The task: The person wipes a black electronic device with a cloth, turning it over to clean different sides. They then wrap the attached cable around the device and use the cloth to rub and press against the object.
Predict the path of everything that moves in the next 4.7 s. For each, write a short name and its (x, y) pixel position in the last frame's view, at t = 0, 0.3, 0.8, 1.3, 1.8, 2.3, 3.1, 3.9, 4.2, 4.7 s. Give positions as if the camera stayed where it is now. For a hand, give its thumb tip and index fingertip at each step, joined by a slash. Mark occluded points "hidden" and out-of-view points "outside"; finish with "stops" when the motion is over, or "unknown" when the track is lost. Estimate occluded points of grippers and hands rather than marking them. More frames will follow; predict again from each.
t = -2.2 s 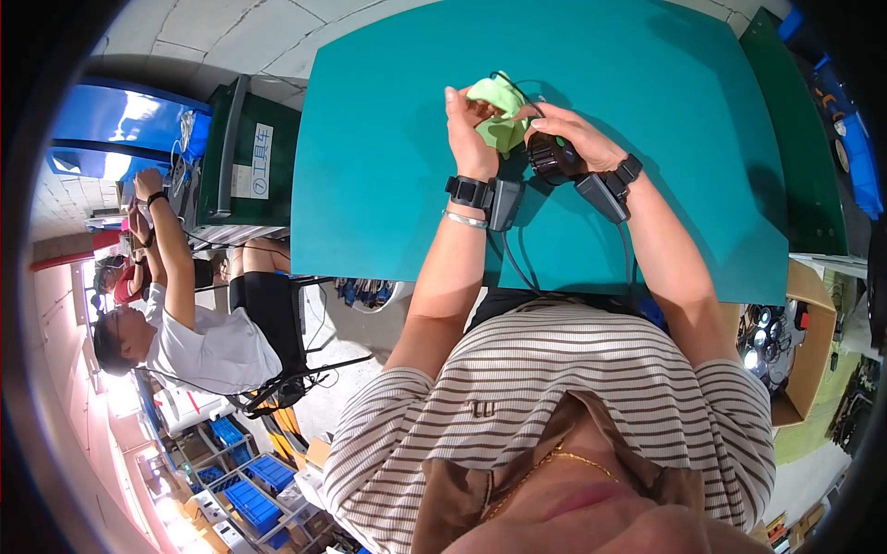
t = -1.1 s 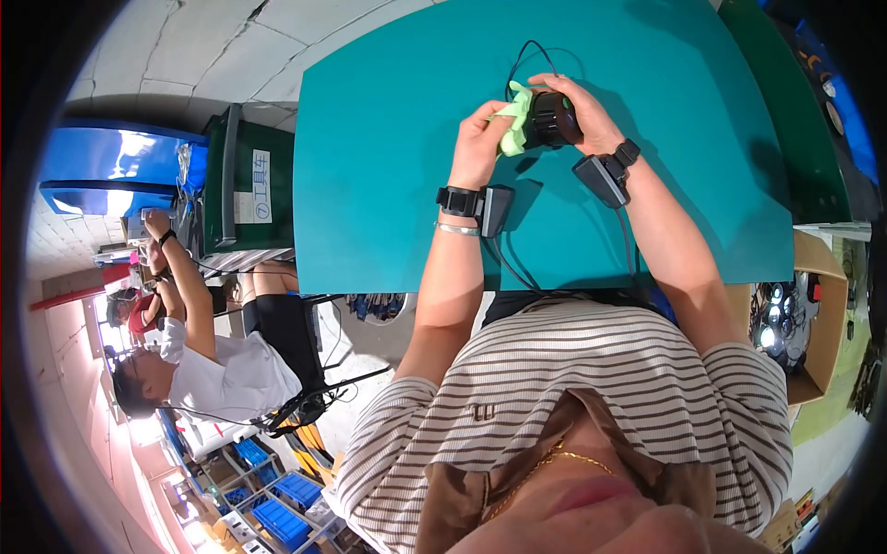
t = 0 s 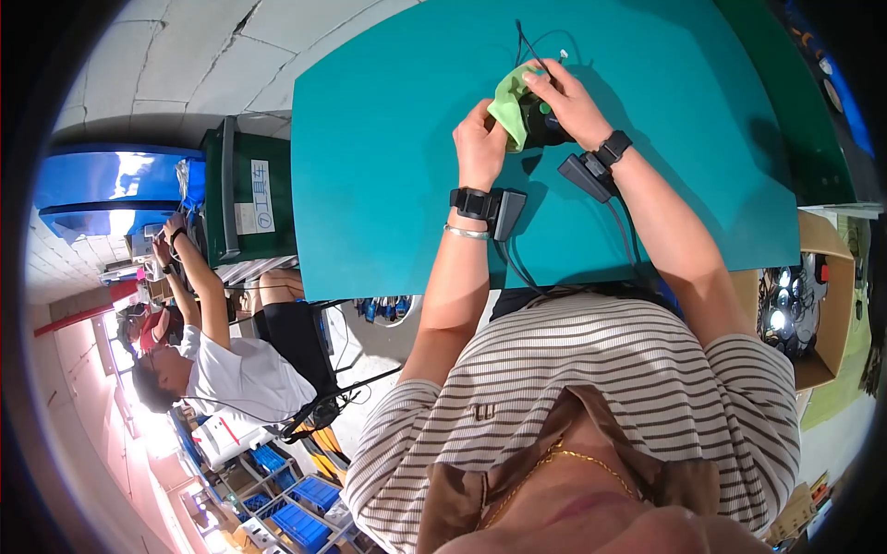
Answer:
round black device with cable: (543, 119) (547, 119) (547, 135) (511, 96) (524, 97) (526, 124) (532, 120) (526, 126) stops
light green cloth: (510, 107) (515, 113) (529, 107) (484, 102) (492, 104) (492, 99) (491, 102) (481, 93) stops
left hand: (503, 115)/(504, 109) (512, 115)/(512, 117) (529, 117)/(521, 108) (485, 95)/(487, 90) (491, 100)/(500, 99) (495, 100)/(501, 94) (492, 106)/(496, 95) (475, 100)/(488, 94) (457, 99)/(467, 84) (465, 97)/(476, 89)
right hand: (526, 77)/(521, 69) (532, 72)/(530, 67) (536, 72)/(525, 63) (520, 87)/(520, 70) (533, 77)/(520, 82) (521, 105)/(510, 103) (527, 89)/(515, 101) (518, 104)/(515, 112) stops

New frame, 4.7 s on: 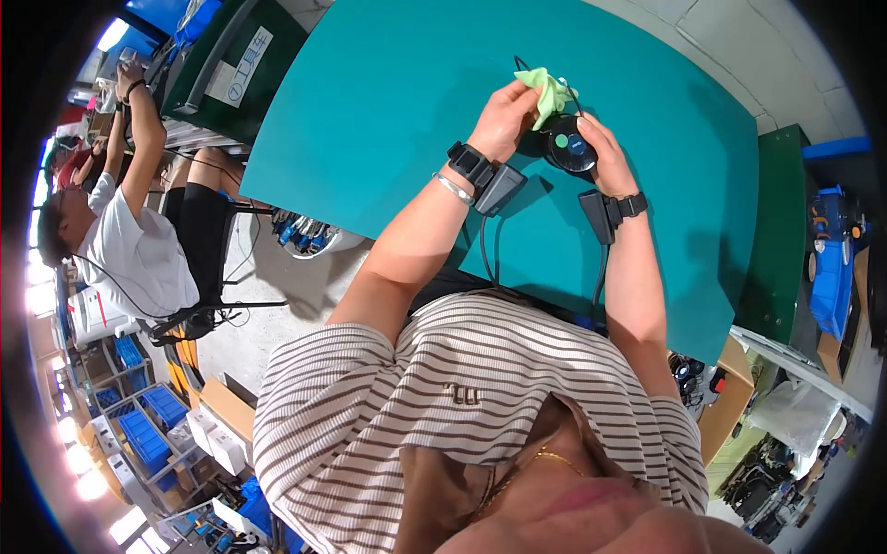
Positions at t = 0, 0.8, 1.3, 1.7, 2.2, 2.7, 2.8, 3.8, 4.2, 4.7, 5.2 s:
round black device with cable: (570, 144) (559, 161) (557, 160) (563, 157) (565, 183) (592, 138) (606, 131) (609, 120) (590, 130) (579, 117) (580, 124)
light green cloth: (546, 94) (537, 87) (503, 70) (493, 66) (459, 60) (424, 60) (420, 60) (534, 90) (568, 119) (558, 92) (561, 100)
left hand: (538, 85)/(549, 85) (523, 75)/(542, 76) (478, 62)/(502, 57) (470, 56)/(493, 49) (437, 56)/(455, 44) (407, 59)/(419, 53) (402, 59)/(414, 57) (526, 81)/(539, 80) (576, 121)/(571, 108) (559, 101)/(562, 97) (568, 115)/(565, 101)
right hand: (578, 121)/(564, 124) (563, 139)/(552, 121) (562, 134)/(555, 108) (570, 123)/(580, 87) (560, 153)/(535, 138) (610, 110)/(587, 94) (625, 108)/(603, 92) (641, 108)/(632, 94) (610, 105)/(614, 93) (612, 104)/(576, 87) (610, 106)/(580, 89)

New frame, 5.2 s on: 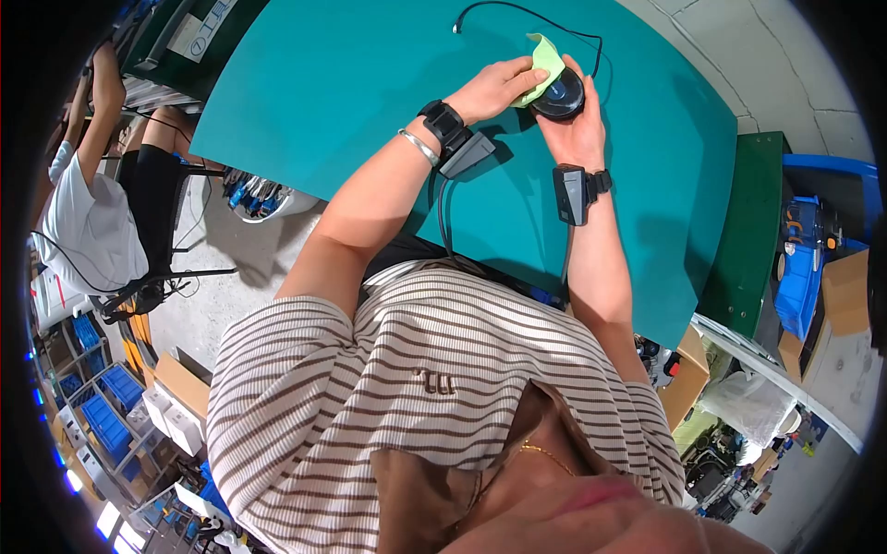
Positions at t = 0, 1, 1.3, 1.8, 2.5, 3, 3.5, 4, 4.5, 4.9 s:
round black device with cable: (559, 93) (569, 94) (569, 94) (577, 93) (573, 93) hidden hidden hidden hidden hidden
light green cloth: (542, 66) (522, 65) (520, 60) (531, 67) (540, 80) (561, 94) (564, 97) (563, 101) (555, 90) (557, 90)
left hand: (548, 82)/(545, 69) (523, 53)/(533, 54) (521, 45)/(531, 48) (507, 48)/(528, 59) (544, 87)/(543, 59) (561, 99)/(526, 76) (559, 100)/(563, 90) (562, 106)/(573, 95) (551, 75)/(551, 67) (551, 77)/(550, 71)
right hand: (594, 79)/(564, 58) (605, 82)/(575, 59) (605, 83)/(576, 61) (613, 85)/(588, 65) (606, 79)/(577, 60) (592, 79)/(566, 61) (585, 84)/(565, 67) (573, 92)/(555, 75) (578, 85)/(557, 71) (581, 84)/(555, 70)

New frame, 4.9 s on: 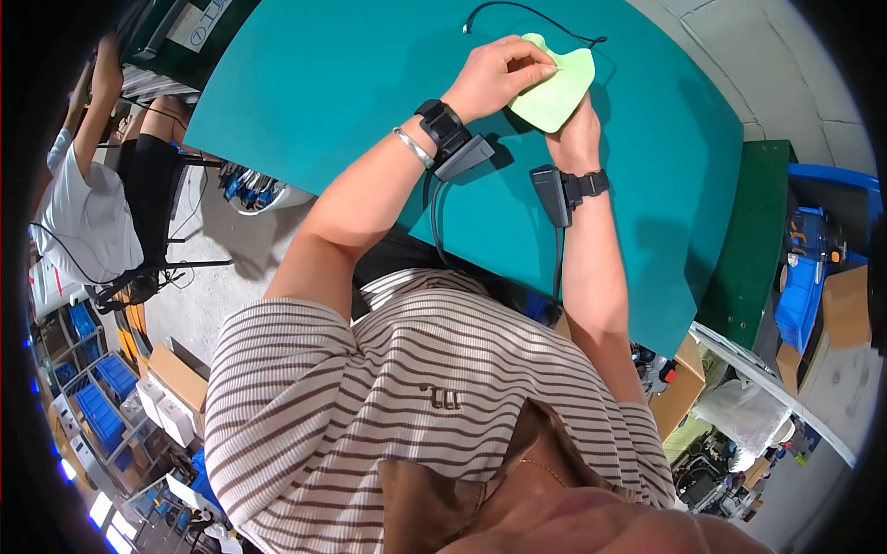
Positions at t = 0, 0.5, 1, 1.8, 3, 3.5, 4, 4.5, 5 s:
round black device with cable: hidden hidden (549, 103) (558, 110) (547, 89) (540, 81) (545, 82) (548, 82) (574, 78)
light green cloth: (554, 86) (564, 95) (555, 70) (565, 73) (560, 53) (558, 48) (550, 47) (523, 44) (571, 55)
left hand: (549, 72)/(548, 66) (556, 93)/(562, 81) (542, 71)/(549, 60) (552, 78)/(559, 64) (555, 69)/(557, 45) (540, 49)/(555, 50) (544, 55)/(547, 54) (513, 30)/(534, 29) (555, 69)/(571, 52)
right hand: (581, 80)/(555, 65) (580, 86)/(562, 71) (592, 75)/(557, 59) (597, 83)/(569, 61) (584, 76)/(563, 53) (529, 90)/(564, 58) (523, 94)/(558, 59) (550, 94)/(569, 58) (559, 84)/(591, 63)

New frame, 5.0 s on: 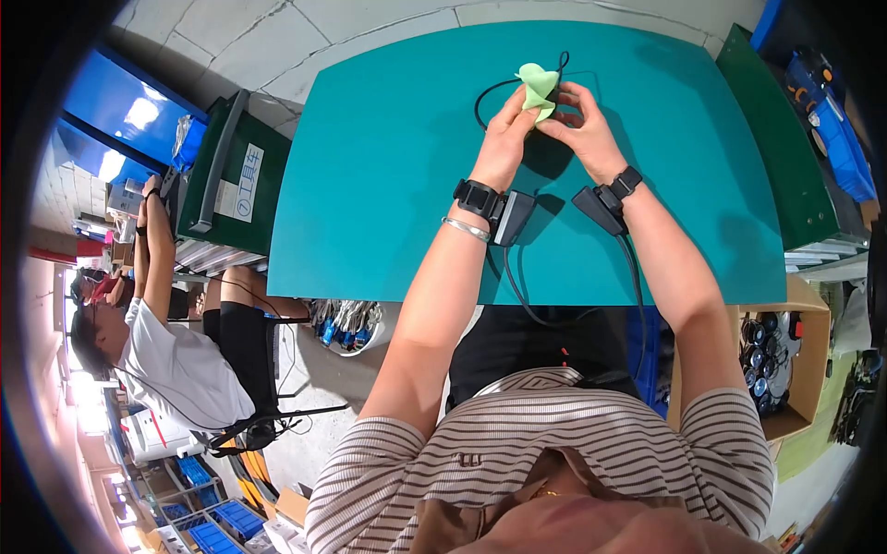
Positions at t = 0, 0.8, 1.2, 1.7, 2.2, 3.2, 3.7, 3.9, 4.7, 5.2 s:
round black device with cable: (553, 105) (541, 120) (536, 124) (538, 125) (537, 123) (538, 123) (533, 124) (533, 124) (550, 112) (542, 119)
light green cloth: (538, 89) (521, 99) (515, 100) (523, 105) (525, 114) (526, 111) (520, 110) (522, 120) (533, 117) (531, 117)
left hand: (533, 106)/(537, 87) (522, 100)/(533, 90) (520, 98)/(533, 98) (525, 104)/(525, 95) (519, 102)/(532, 99) (522, 103)/(526, 99) (519, 104)/(527, 97) (512, 100)/(534, 102) (529, 107)/(525, 87) (527, 104)/(527, 92)
right hand: (544, 116)/(557, 86) (529, 139)/(544, 94) (527, 148)/(539, 92) (534, 138)/(540, 92) (531, 139)/(538, 94) (533, 134)/(538, 100) (532, 145)/(536, 93) (533, 143)/(535, 91) (545, 124)/(552, 88) (539, 125)/(546, 92)

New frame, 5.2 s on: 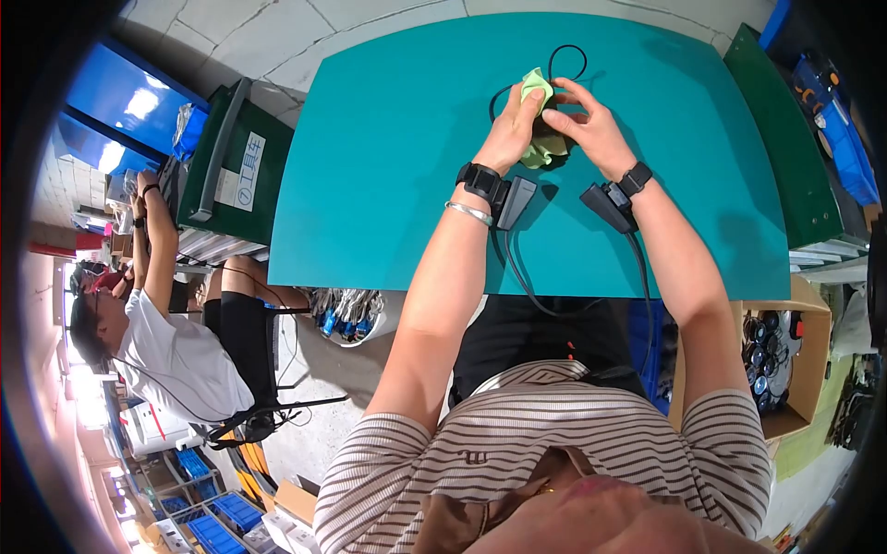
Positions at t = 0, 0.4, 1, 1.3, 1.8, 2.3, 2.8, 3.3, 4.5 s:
left hand: (535, 92)/(535, 81) (527, 92)/(535, 90) (543, 92)/(532, 84) (512, 84)/(525, 80) (518, 86)/(539, 80) (541, 101)/(543, 82) (542, 102)/(544, 79) (541, 98)/(541, 77) (523, 85)/(555, 90)
right hand: (547, 113)/(553, 82) (542, 123)/(547, 82) (560, 93)/(549, 86) (542, 119)/(547, 78) (547, 115)/(554, 75) stops

